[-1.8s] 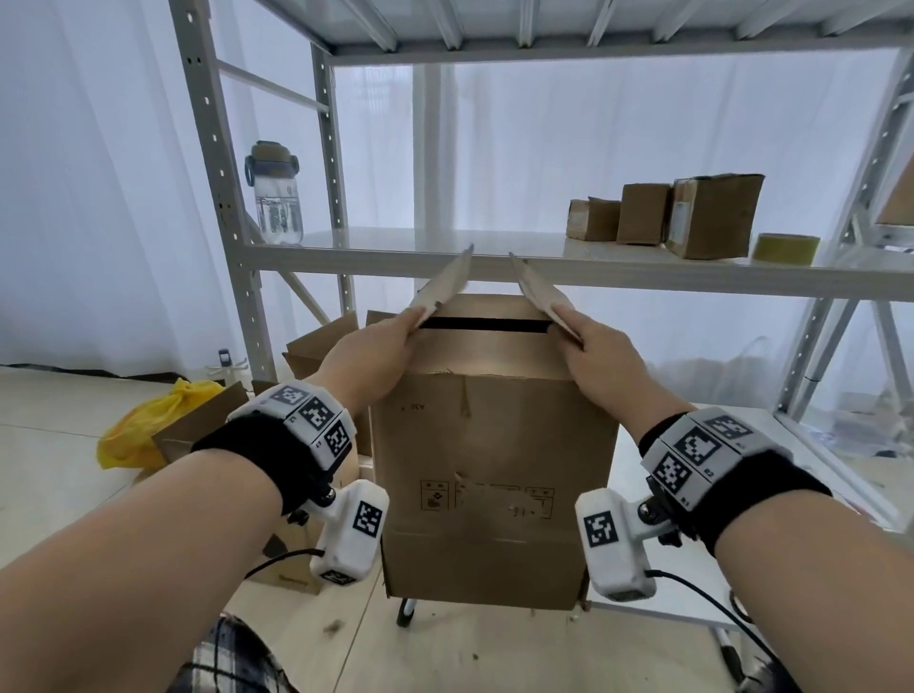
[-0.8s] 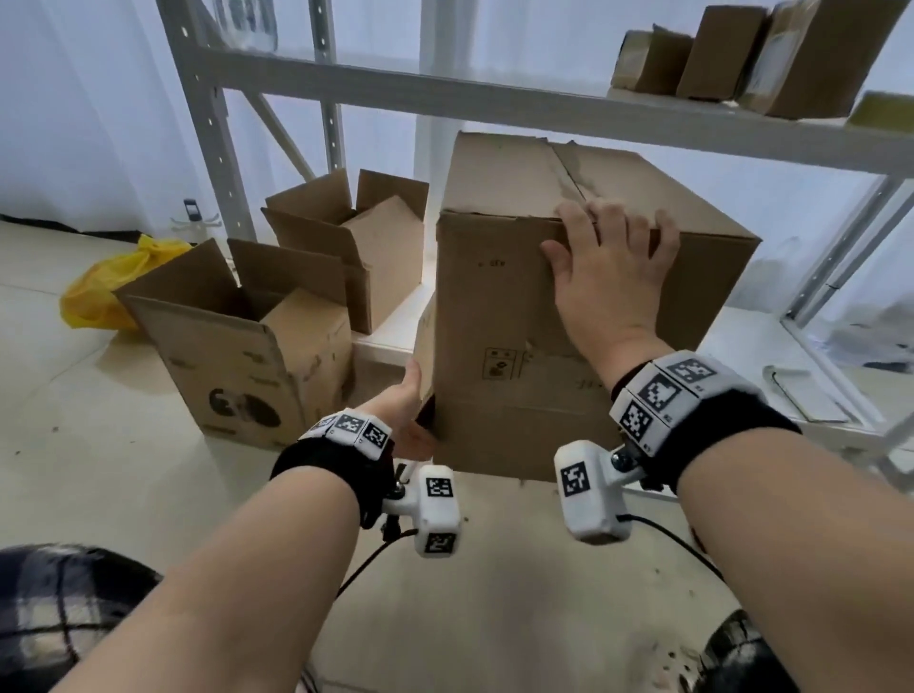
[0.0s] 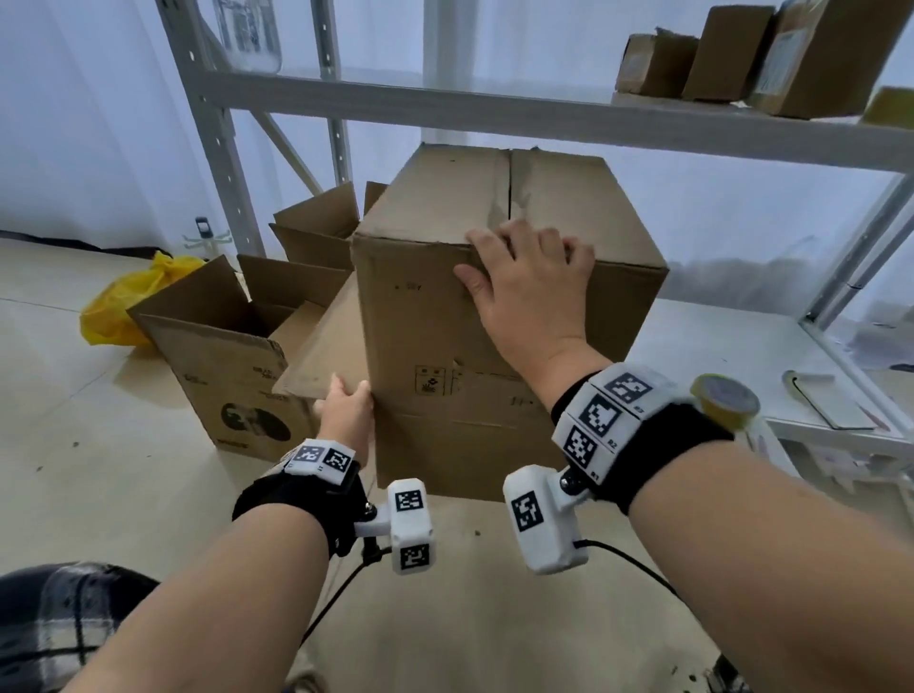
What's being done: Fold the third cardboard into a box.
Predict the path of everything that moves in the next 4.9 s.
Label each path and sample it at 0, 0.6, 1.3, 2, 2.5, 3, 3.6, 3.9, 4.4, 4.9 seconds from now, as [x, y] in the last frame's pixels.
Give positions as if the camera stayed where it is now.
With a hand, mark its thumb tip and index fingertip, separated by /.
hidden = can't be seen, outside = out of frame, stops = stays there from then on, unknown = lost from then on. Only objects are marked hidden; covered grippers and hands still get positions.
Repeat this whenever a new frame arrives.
large brown cardboard box: [493, 321] [475, 377] [485, 364] [493, 360] [494, 369] [485, 395] [524, 372] [536, 357] [530, 352] [537, 359]
left hand: [367, 377]/[338, 374] [352, 382]/[339, 375] [478, 289]/[399, 292] [480, 326]/[399, 298] [451, 336]/[375, 319] [379, 380]/[301, 422] [435, 252]/[392, 233] [479, 264]/[449, 253] [503, 273]/[475, 254] [562, 291]/[521, 263]
right hand: [464, 268]/[479, 240] [455, 360]/[450, 327] [544, 332]/[569, 309] [548, 290]/[576, 271] [522, 262]/[555, 239] [510, 268]/[543, 243] [640, 265]/[654, 309] [647, 288]/[665, 321] [631, 293]/[633, 274] [614, 298]/[624, 282]

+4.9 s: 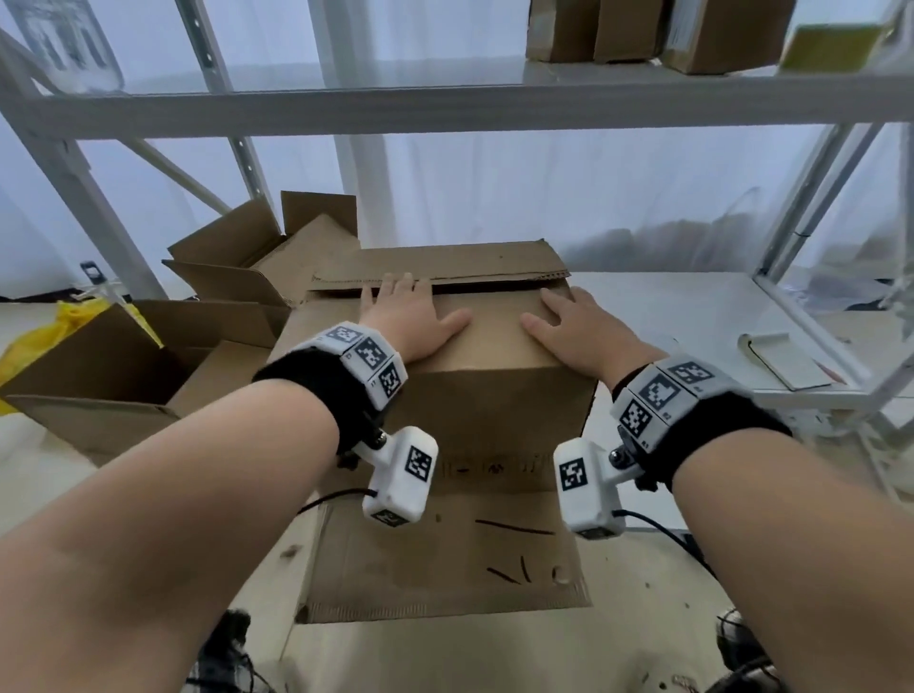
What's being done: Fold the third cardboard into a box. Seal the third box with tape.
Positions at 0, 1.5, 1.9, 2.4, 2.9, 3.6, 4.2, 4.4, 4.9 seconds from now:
large brown cardboard box: [450, 393] [465, 383] [420, 384] [471, 385] [464, 395] stops
yellowish packing tape roll: hidden [584, 248] [479, 278] [545, 277] [417, 240] [395, 301] [400, 247] [418, 240] [433, 271]
left hand: [468, 311]/[425, 281] [451, 307]/[410, 259] [361, 312]/[337, 286] [421, 317]/[386, 300] [414, 322]/[388, 299] [383, 310]/[378, 272] [358, 221]/[384, 243] [371, 222]/[386, 221] [402, 229]/[414, 217]
right hand: [525, 312]/[541, 287] [574, 278]/[559, 257] [492, 296]/[507, 272] [529, 306]/[564, 280] [437, 292]/[427, 273] [434, 328]/[417, 305] [427, 212]/[426, 231] [469, 202]/[439, 226] [465, 188]/[439, 229]

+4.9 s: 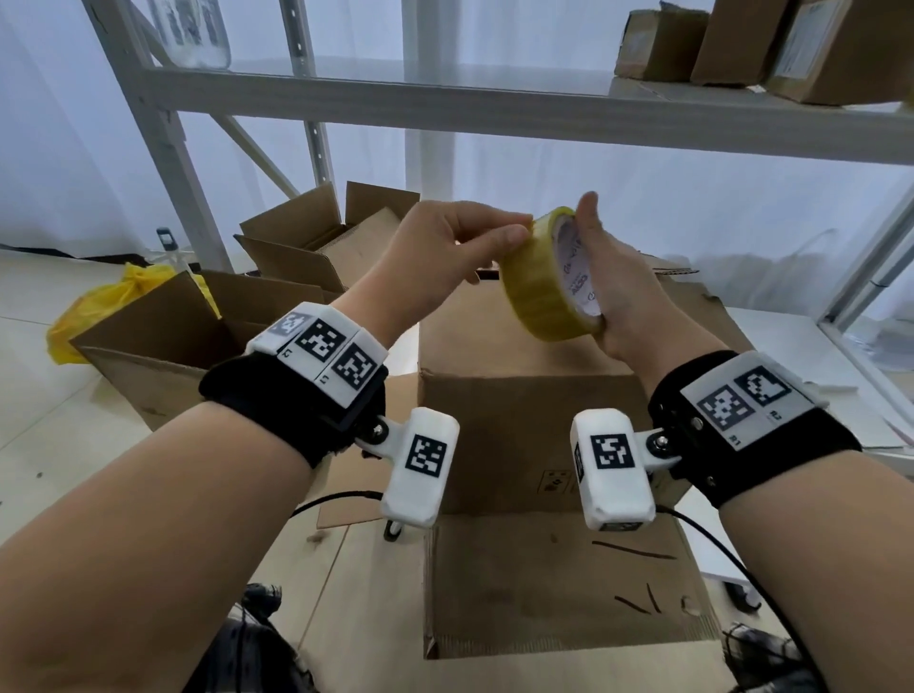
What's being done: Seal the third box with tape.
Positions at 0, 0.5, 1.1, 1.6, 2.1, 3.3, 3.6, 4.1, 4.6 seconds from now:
yellowish packing tape roll: [551, 274] [557, 302] [554, 276] [529, 259] [530, 253] [550, 301] [545, 300] [558, 306] [556, 305]
left hand: [516, 228]/[526, 217] [513, 266]/[518, 252] [515, 225]/[503, 229] [506, 245]/[497, 201] [508, 238]/[501, 216] [520, 293]/[532, 293] [553, 290]/[552, 290] [532, 315]/[556, 295] [546, 305]/[554, 295]
right hand: [584, 194]/[542, 233] [559, 213]/[549, 265] [580, 198]/[559, 228] [530, 257]/[524, 260] [513, 254]/[510, 249] [538, 239]/[555, 279] [548, 204]/[544, 254] [560, 207]/[556, 259] [556, 212]/[548, 255]

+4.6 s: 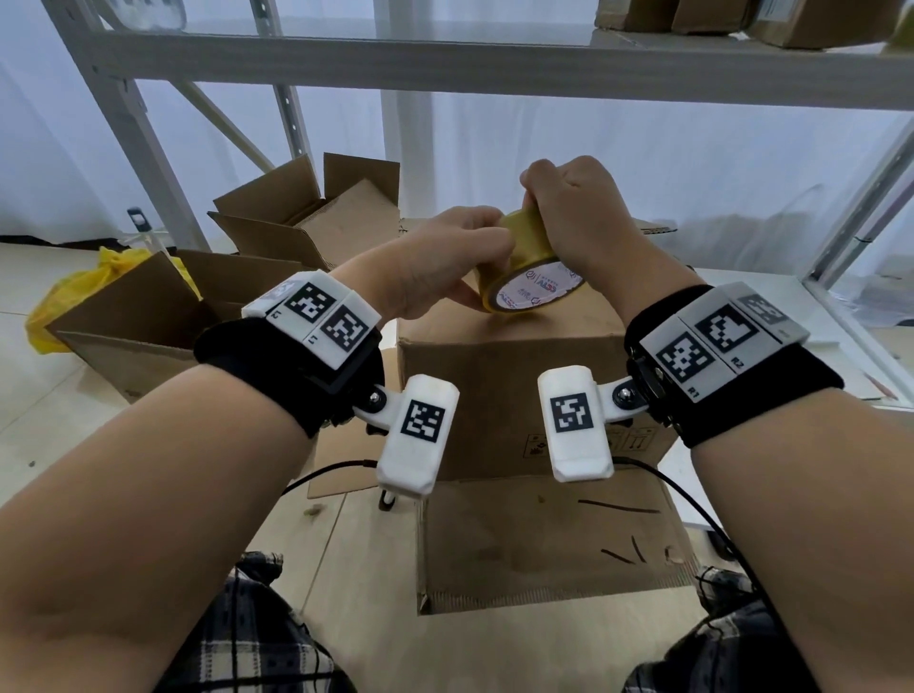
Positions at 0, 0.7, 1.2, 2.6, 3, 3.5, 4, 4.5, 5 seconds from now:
yellowish packing tape roll: [530, 263] [544, 243] [528, 245] [492, 208] [494, 216] [496, 217] [499, 212] [489, 214] [499, 210]
left hand: [517, 262]/[528, 253] [522, 236]/[509, 241] [500, 250]/[496, 261] [503, 187]/[477, 139] [484, 195]/[462, 189] [484, 201]/[460, 180] [483, 200]/[462, 170] [486, 209]/[459, 160] [449, 205]/[449, 206]
right hand: [526, 166]/[520, 212] [554, 142]/[558, 217] [528, 151]/[540, 229] [524, 171]/[518, 170] [508, 192]/[524, 176] [498, 202]/[530, 173] [500, 199]/[536, 163] [482, 228]/[497, 204] [481, 252]/[492, 260]

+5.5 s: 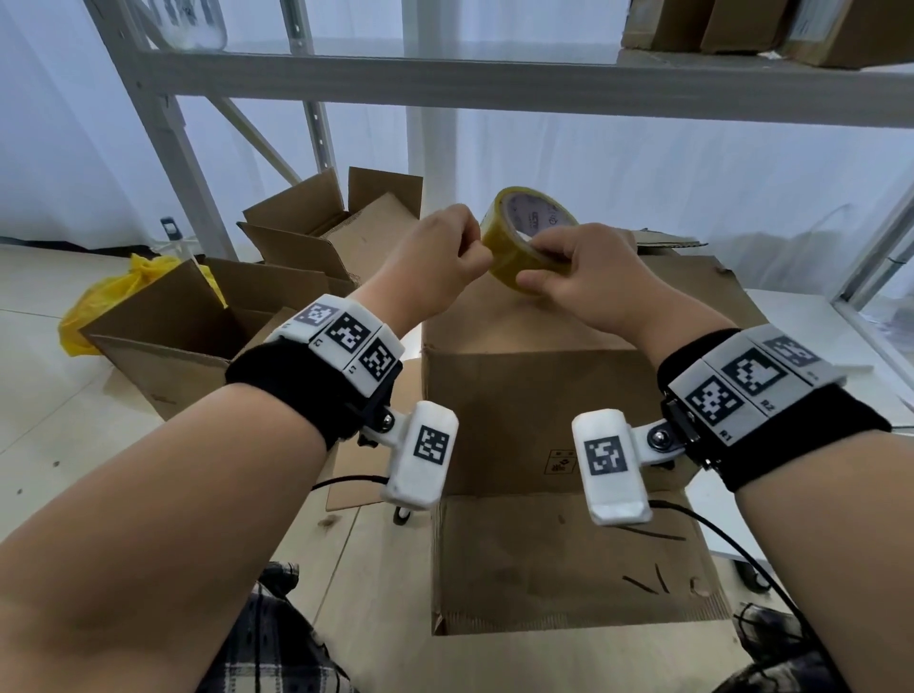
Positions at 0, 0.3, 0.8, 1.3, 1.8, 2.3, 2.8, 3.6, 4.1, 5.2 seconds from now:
large brown cardboard box: [560, 377] [560, 377] [560, 377] [560, 377] [560, 377] [560, 377] [560, 377] [547, 377] [539, 383] [521, 380]
yellowish packing tape roll: [530, 237] [536, 242] [525, 262] [540, 267] [537, 269] [545, 230] [532, 209] [531, 221] [500, 258] [458, 273]
left hand: [481, 245]/[475, 250] [494, 230]/[479, 224] [482, 254]/[482, 260] [483, 237]/[483, 231] [497, 234]/[499, 250] [460, 164]/[465, 184] [439, 175]/[438, 188] [460, 292]/[453, 253] [457, 287]/[456, 273] [410, 282]/[403, 306]
right hand: [513, 272]/[515, 273] [519, 269]/[521, 271] [521, 250]/[504, 244] [525, 241]/[521, 233] [519, 250]/[516, 247] [523, 158]/[528, 177] [469, 174]/[483, 181] [462, 186]/[481, 203] [419, 250]/[451, 252] [410, 256]/[423, 255]

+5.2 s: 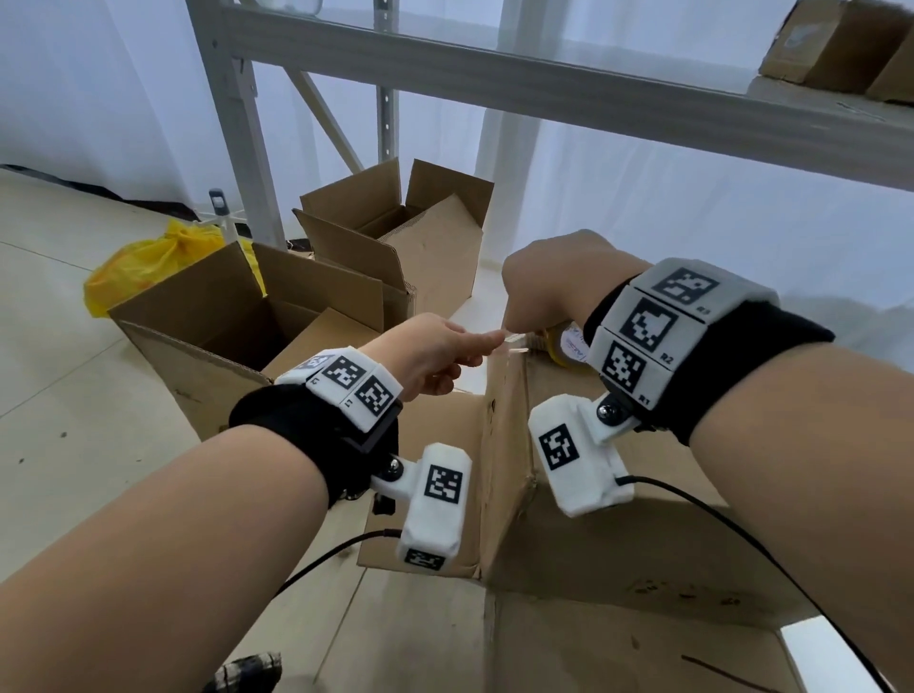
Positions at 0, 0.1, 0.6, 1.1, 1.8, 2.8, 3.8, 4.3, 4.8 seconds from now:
large brown cardboard box: [636, 493] [636, 493] [636, 493] [636, 493] [677, 514] [676, 494] [685, 502] [696, 502] [629, 473]
yellowish packing tape roll: [574, 339] [571, 340] [570, 339] [605, 315] [601, 323] [605, 319] [650, 337] [668, 331] [624, 307]
left hand: [506, 335]/[488, 357] [506, 340]/[488, 366] [519, 359]/[496, 365] [518, 391]/[510, 389] [548, 294]/[534, 336] [573, 372]/[565, 304] [608, 388]/[567, 322] [630, 366]/[553, 307] [580, 354]/[536, 288]
right hand: [515, 306]/[535, 311] [512, 307]/[530, 310] [498, 268]/[508, 273] [543, 271]/[579, 281] [553, 273]/[582, 283] [554, 266]/[598, 286] [591, 281]/[629, 296] [607, 284]/[620, 278] [584, 258]/[634, 276]

